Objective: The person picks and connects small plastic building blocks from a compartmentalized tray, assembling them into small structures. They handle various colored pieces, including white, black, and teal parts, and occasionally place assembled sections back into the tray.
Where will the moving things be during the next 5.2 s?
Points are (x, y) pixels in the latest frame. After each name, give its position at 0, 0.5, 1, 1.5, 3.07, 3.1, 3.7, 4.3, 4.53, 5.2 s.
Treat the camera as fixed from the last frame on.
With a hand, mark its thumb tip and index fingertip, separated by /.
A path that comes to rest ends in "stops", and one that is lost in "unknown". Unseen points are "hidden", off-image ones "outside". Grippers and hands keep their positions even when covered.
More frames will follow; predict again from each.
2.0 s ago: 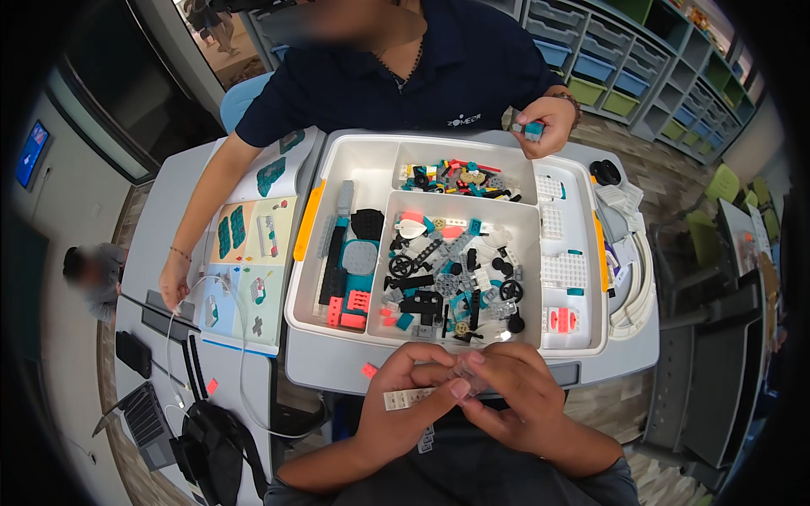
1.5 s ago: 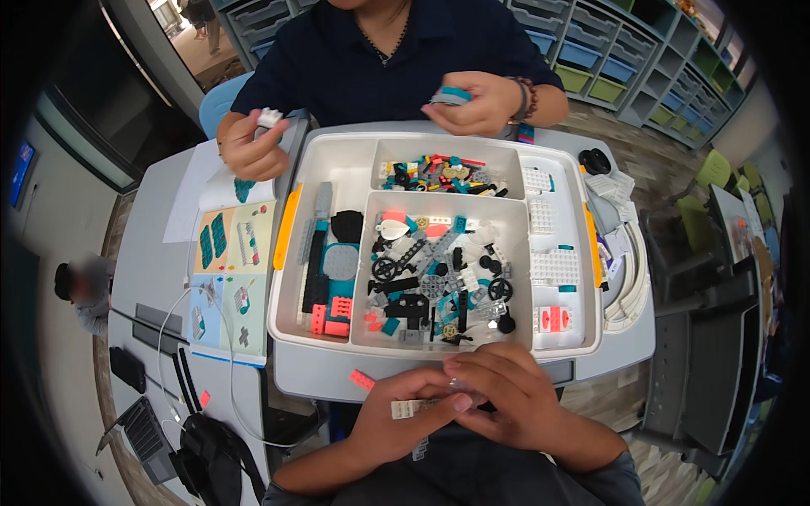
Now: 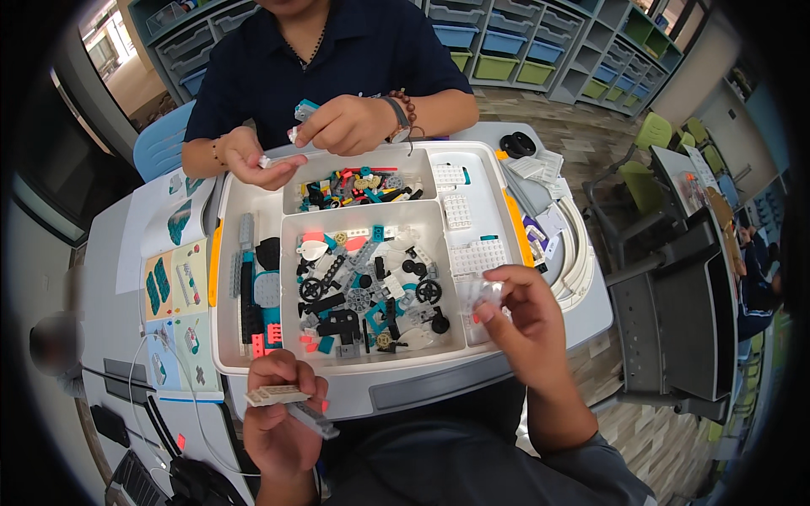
white studded building plate: (276, 396) (293, 422) (230, 401) (325, 466) (217, 375) (215, 378) (225, 383) (236, 382) (242, 379) (239, 376)
gray studded building plate: (313, 420) (315, 467) (267, 435) hidden (251, 408) (251, 411) (256, 418) (266, 420) stops
clear flat building plate: (481, 295) (340, 424) (269, 392) (382, 477) (242, 383) (242, 385) (267, 386) (279, 377) stops
clear building block cluster: hidden hidden (422, 292) hidden (257, 339) (256, 341) (271, 338) (278, 337) stops
left hand: (274, 408)/(280, 357) (323, 422)/(327, 408) (249, 392)/(268, 381) (366, 478)/(377, 466) (222, 381)/(238, 368) (222, 380)/(239, 368) (251, 391)/(262, 370) (264, 382)/(274, 366) (267, 382)/(277, 366) (260, 376)/(272, 365)
right hand: (475, 317)/(485, 278) (411, 392)/(390, 334) (428, 311)/(420, 276) (399, 450)/(361, 424) (515, 279)/(506, 243) (508, 274)/(498, 239) (362, 188)/(340, 182) (360, 192)/(340, 166) (367, 194)/(347, 170) (360, 179)/(356, 163)

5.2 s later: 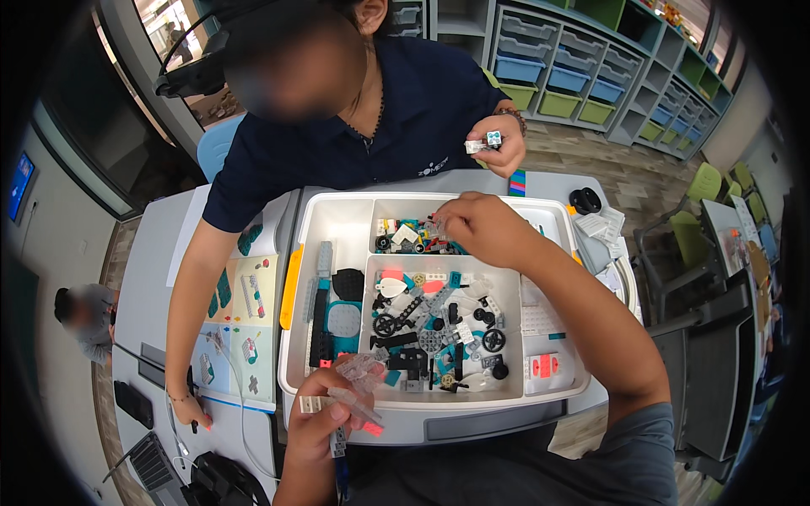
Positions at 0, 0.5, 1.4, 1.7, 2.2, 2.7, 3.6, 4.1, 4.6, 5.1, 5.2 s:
white studded building plate: (314, 405) (311, 402) (313, 402) (314, 403) (322, 404) (364, 433) (392, 481) (396, 476) (409, 481) (398, 472) (403, 475)
gray studded building plate: (338, 441) (338, 440) (340, 438) (342, 440) (349, 445) (382, 476) hidden hidden hidden hidden hidden
clear flat building plate: (358, 407) (357, 405) (359, 398) (361, 398) (372, 402) (415, 448) (463, 464) (462, 455) (470, 481) (459, 478) (463, 477)
clear building block cluster: (362, 371) (362, 368) (362, 370) (363, 370) (380, 371) (429, 412) (451, 433) (450, 431) (444, 444) stops
clear building block: (437, 226) (447, 223) (440, 233) (439, 230) (444, 325) (473, 414) (468, 424) (465, 425) (459, 450) (452, 452) (454, 456)
left hand: (338, 409)/(346, 397) (337, 406)/(347, 391) (339, 400)/(346, 389) (342, 400)/(347, 387) (351, 407)/(362, 395) (395, 453)/(412, 436) (443, 465)/(454, 453) (444, 457)/(445, 445) (447, 476)/(448, 436) (433, 458)/(440, 419) (432, 459)/(444, 429)
right hand: (444, 227)/(438, 209) (460, 216)/(436, 204) (454, 245)/(432, 220) (445, 248)/(430, 216) (455, 357)/(440, 297) (468, 437)/(471, 393) (476, 442)/(465, 401) (474, 449)/(465, 400) (456, 485)/(469, 426) (451, 479)/(477, 443) (459, 486)/(475, 451)

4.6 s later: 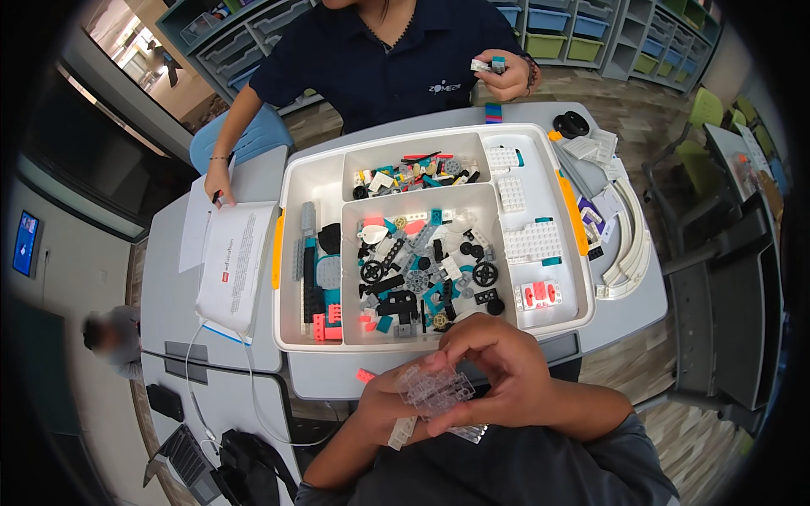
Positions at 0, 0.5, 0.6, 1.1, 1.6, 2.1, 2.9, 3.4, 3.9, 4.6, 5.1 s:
white studded building plate: (402, 431) (393, 424) (392, 424) (416, 428) (418, 422) (408, 401) (415, 429) (416, 436) (431, 439) (434, 445) (443, 453)
clear flat building plate: (468, 430) (458, 428) (462, 426) (485, 417) (479, 394) (471, 377) (476, 394) (480, 404) hidden hidden (494, 406)
clear building block cluster: (430, 387) (428, 387) (426, 387) (449, 382) (450, 356) (444, 328) (460, 357) (472, 374) (486, 372) (503, 368) (494, 357)
clear building block: (447, 393) (442, 397) (440, 399) (465, 386) (465, 361) (471, 324) (488, 343) (490, 363) (504, 373) (514, 367) (512, 363)
left hand: (443, 426)/(440, 380) (428, 405)/(435, 364) (420, 405)/(434, 372) (465, 416)/(463, 394) (470, 405)/(470, 380) (460, 392)/(461, 366) (459, 403)/(466, 386) (460, 409)/(463, 395) (447, 399)/(455, 384) (457, 396)/(469, 383) (467, 403)/(474, 396)
right hand: (441, 432)/(443, 361) (435, 425)/(454, 380) (442, 433)/(451, 390) (468, 420)/(470, 354) (473, 384)/(468, 334) (490, 302)/(466, 310) (500, 349)/(493, 323) (500, 363)/(489, 344) (514, 376)/(500, 346) (503, 397)/(517, 333) (498, 389)/(518, 332)

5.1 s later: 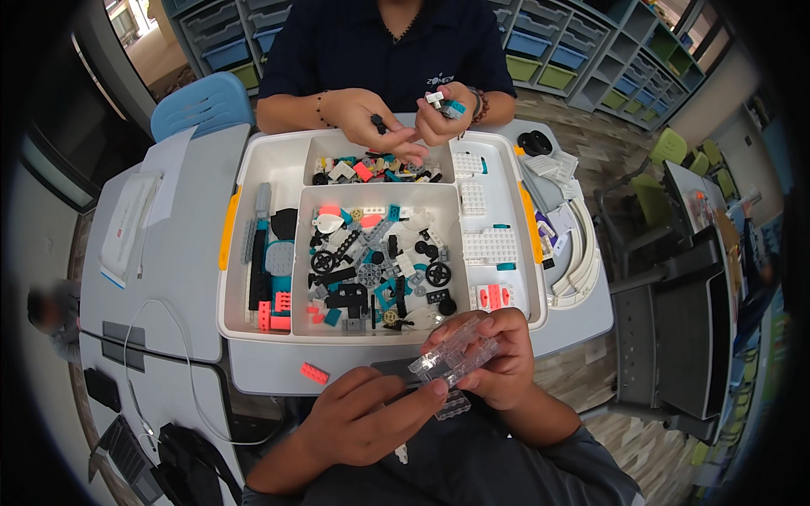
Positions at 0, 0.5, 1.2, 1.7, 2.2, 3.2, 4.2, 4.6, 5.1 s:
white studded building plate: (401, 453) (387, 458) (346, 389) (337, 373) (345, 401) (350, 411) (358, 450) (342, 448) (350, 461)
gray studded building plate: hidden hidden (364, 440) (370, 421) (386, 427) (385, 432) (359, 473) (381, 479) (388, 489)
clear flat building plate: (452, 405) (440, 419) (383, 380) (377, 392) (370, 375) (371, 385) (365, 421) (363, 435) (365, 445)
clear building block cluster: (453, 354) (469, 370) (447, 371) (416, 358) (464, 382) (486, 404) (361, 473) outside outside
clear building block: (471, 361) (478, 370) (462, 369) (449, 350) (462, 370) (475, 390) (465, 439) (421, 452) (430, 465)
left hand: (422, 402)/(433, 393) (423, 422)/(420, 408) (404, 393)/(393, 328) (371, 362)/(408, 326) (404, 394)/(396, 340) (402, 396)/(394, 349) (331, 405)/(398, 401) (391, 443)/(392, 394) (409, 457)/(385, 412)
right hand: (457, 387)/(480, 329) (465, 391)/(491, 327) (450, 384)/(478, 338) (435, 383)/(442, 307) (430, 397)/(432, 335) (430, 409)/(432, 348) (445, 443)/(453, 390) (410, 453)/(417, 402) (422, 459)/(421, 409)

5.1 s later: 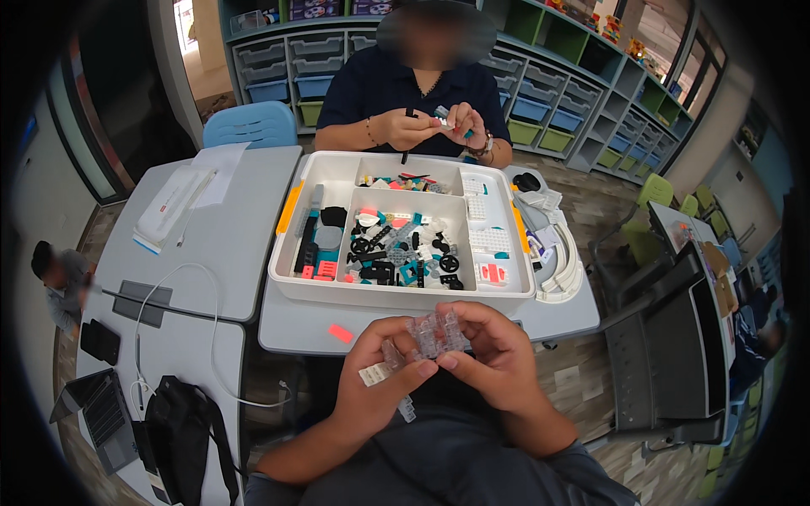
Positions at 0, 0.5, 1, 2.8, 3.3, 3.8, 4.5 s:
white studded building plate: (375, 373) (378, 369) (371, 363) (394, 353) (394, 348) (358, 349) (318, 179)
gray studded building plate: (406, 407) (405, 408) (401, 404) (396, 383) (392, 379) (376, 385) hidden
clear flat building plate: (391, 354) (390, 351) (387, 349) (408, 333) (423, 319) (414, 323) hidden
clear building block cluster: (433, 334) (443, 330) (440, 322) (447, 94) stops
clear building block: (453, 331) (465, 321) (461, 313) (453, 97) stops
left hand: (429, 366)/(412, 323) (435, 361)/(416, 336) (421, 349)/(412, 337) (382, 310)/(421, 299) (385, 306)/(426, 296) (388, 320)/(392, 318) (323, 187)/(315, 184)
right hand: (442, 361)/(442, 306) (467, 331)/(440, 302) (480, 302)/(431, 302) (417, 352)/(415, 328) (439, 315)/(433, 309) (432, 333)/(425, 314) (457, 334)/(449, 324)

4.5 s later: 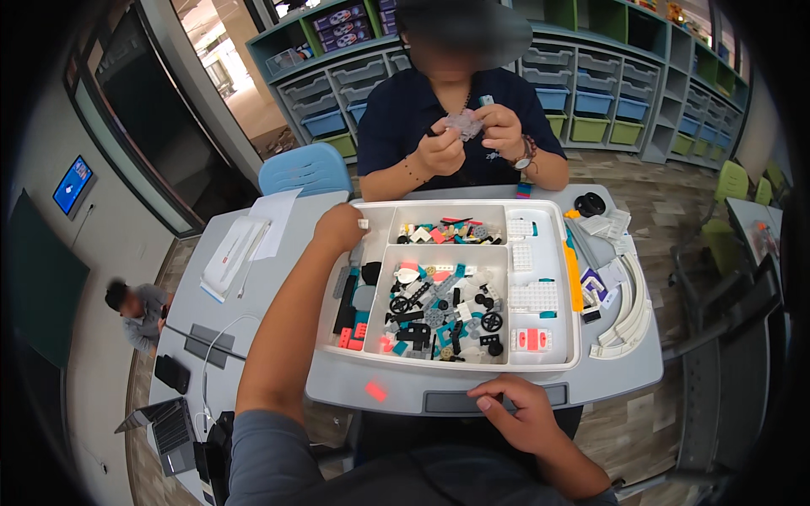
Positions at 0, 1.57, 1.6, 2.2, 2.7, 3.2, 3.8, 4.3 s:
white studded building plate: (363, 224) (421, 394) (416, 391) (396, 401) (402, 385) (413, 380) stops
gray studded building plate: hidden (456, 407) (456, 410) (417, 400) (416, 390) (430, 389) stops
left hand: (368, 232)/(361, 229) (413, 405)/(427, 377) (411, 403)/(424, 376) (407, 413)/(404, 388) (408, 400)/(407, 372) (415, 395)/(421, 366) stops
right hand: (480, 404)/(474, 393) (452, 413)/(452, 394) (452, 415)/(453, 396) (431, 404)/(434, 389) (430, 391)/(435, 388) (442, 384)/(443, 385) stops

